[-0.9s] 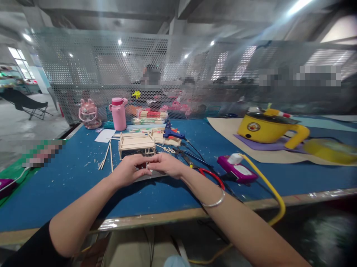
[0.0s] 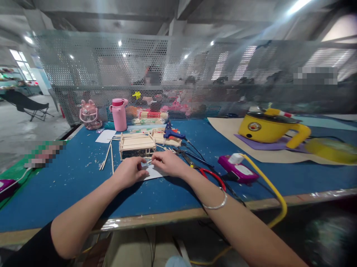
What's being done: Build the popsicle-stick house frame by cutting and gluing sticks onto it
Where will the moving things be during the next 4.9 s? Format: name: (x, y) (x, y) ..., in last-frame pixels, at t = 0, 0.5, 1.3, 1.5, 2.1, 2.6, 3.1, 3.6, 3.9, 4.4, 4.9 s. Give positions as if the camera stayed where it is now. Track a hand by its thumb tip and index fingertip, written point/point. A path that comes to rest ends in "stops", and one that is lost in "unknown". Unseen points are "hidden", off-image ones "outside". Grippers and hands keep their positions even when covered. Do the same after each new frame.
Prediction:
short wooden stick: (148, 162) (146, 168) (147, 170) (147, 171) (150, 161) (147, 164) (148, 169) (148, 168) (148, 167) (147, 163) (149, 164)
left hand: (147, 171)/(147, 163) (146, 176)/(148, 154) (147, 176)/(149, 156) (147, 175)/(149, 155) (146, 175)/(151, 160) (146, 170)/(146, 167) (148, 179)/(141, 180) (148, 179)/(141, 179) (149, 175)/(145, 174) (148, 167)/(147, 171) (149, 177)/(146, 172)
right hand: (152, 161)/(152, 164) (147, 171)/(147, 173) (150, 171)/(149, 172) (151, 170)/(149, 171) (152, 156)/(150, 161) (151, 162)/(153, 167) (149, 171)/(150, 173) (151, 169)/(152, 172) (148, 163)/(148, 170) (147, 162)/(149, 168) (152, 165)/(151, 168)

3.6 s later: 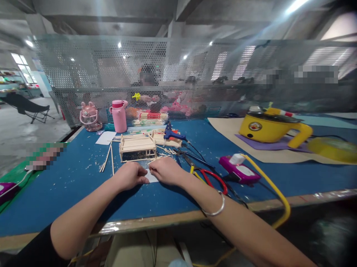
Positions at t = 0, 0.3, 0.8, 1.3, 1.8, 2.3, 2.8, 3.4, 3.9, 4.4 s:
short wooden stick: (148, 170) (149, 170) (148, 166) (149, 166) (149, 170) (149, 171) (148, 170) (147, 161) (149, 159) (149, 158)
left hand: (149, 182)/(142, 182) (150, 177)/(146, 176) (149, 169)/(148, 174) (150, 179)/(147, 174) (150, 182)/(143, 180) (151, 183)/(143, 180) (151, 183)/(148, 174) (144, 165)/(148, 162) (142, 158)/(144, 159) (143, 158)/(144, 157)
right hand: (152, 171)/(153, 174) (149, 165)/(149, 172) (148, 165)/(150, 170) (153, 167)/(152, 170) (154, 171)/(153, 175) (152, 172)/(152, 174) (150, 170)/(151, 172) (149, 159)/(148, 168) (158, 158)/(155, 158) (161, 158)/(154, 158)

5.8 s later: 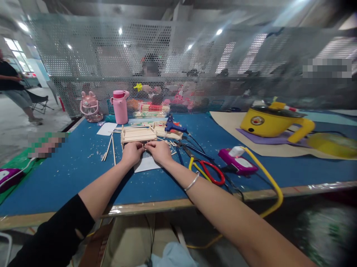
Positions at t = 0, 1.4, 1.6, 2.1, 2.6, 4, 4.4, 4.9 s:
right hand: (145, 145)/(144, 147) (150, 144)/(146, 143) (148, 146)/(144, 145) (153, 141)/(147, 139) (147, 146)/(143, 145) (146, 146)/(144, 147) (151, 143)/(149, 144) (155, 140)/(154, 141)

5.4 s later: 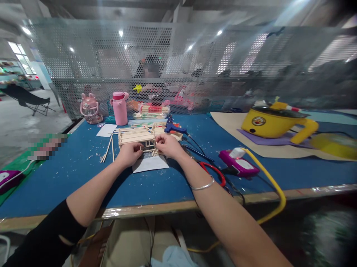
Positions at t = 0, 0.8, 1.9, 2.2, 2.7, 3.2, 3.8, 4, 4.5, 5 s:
right hand: (157, 147)/(153, 144) (161, 147)/(155, 144) (144, 148)/(142, 149) (142, 148)/(141, 149) (144, 150)/(142, 149) (145, 149)/(141, 147) (146, 150)/(139, 147) (146, 150)/(140, 148) (149, 147)/(144, 146) (164, 123)/(160, 125)

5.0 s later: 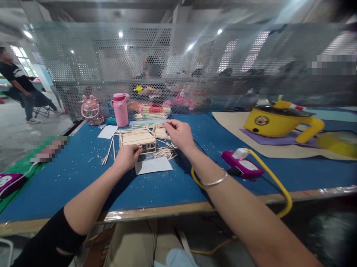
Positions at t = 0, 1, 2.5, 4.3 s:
blue hot glue gun: (177, 123) (182, 112) (161, 146) (173, 128)
short wooden stick: (143, 149) (134, 144) (141, 153) (137, 150)
left hand: (141, 150)/(141, 155) (133, 139)/(134, 146) (136, 150)/(137, 156) (137, 150)/(138, 157)
right hand: (165, 124)/(161, 126) (179, 113)/(179, 120) (163, 149)/(165, 157) (172, 136)/(170, 130)

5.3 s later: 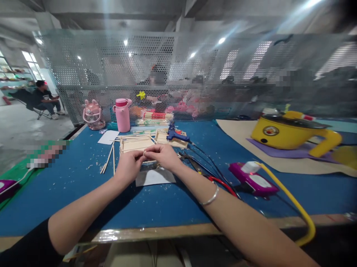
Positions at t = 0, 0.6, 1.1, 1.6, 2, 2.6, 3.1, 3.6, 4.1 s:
short wooden stick: (144, 152) (140, 164) (139, 163) (140, 163) (139, 163) (140, 163) (140, 163) (140, 163) (146, 161)
left hand: (147, 156)/(150, 155) (132, 150)/(132, 145) (133, 151)/(133, 145) (133, 151)/(133, 145) (133, 151)/(133, 146) (133, 151)/(133, 146) (133, 151)/(133, 147) (133, 151)/(133, 147) (140, 161)/(141, 160)
right hand: (145, 155)/(143, 154) (148, 157)/(145, 159) (147, 158)/(144, 159) (147, 157)/(145, 158) (147, 157)/(145, 159) (150, 156)/(146, 155) (150, 159)/(146, 158) (149, 159)/(145, 157) (162, 142)/(157, 141)

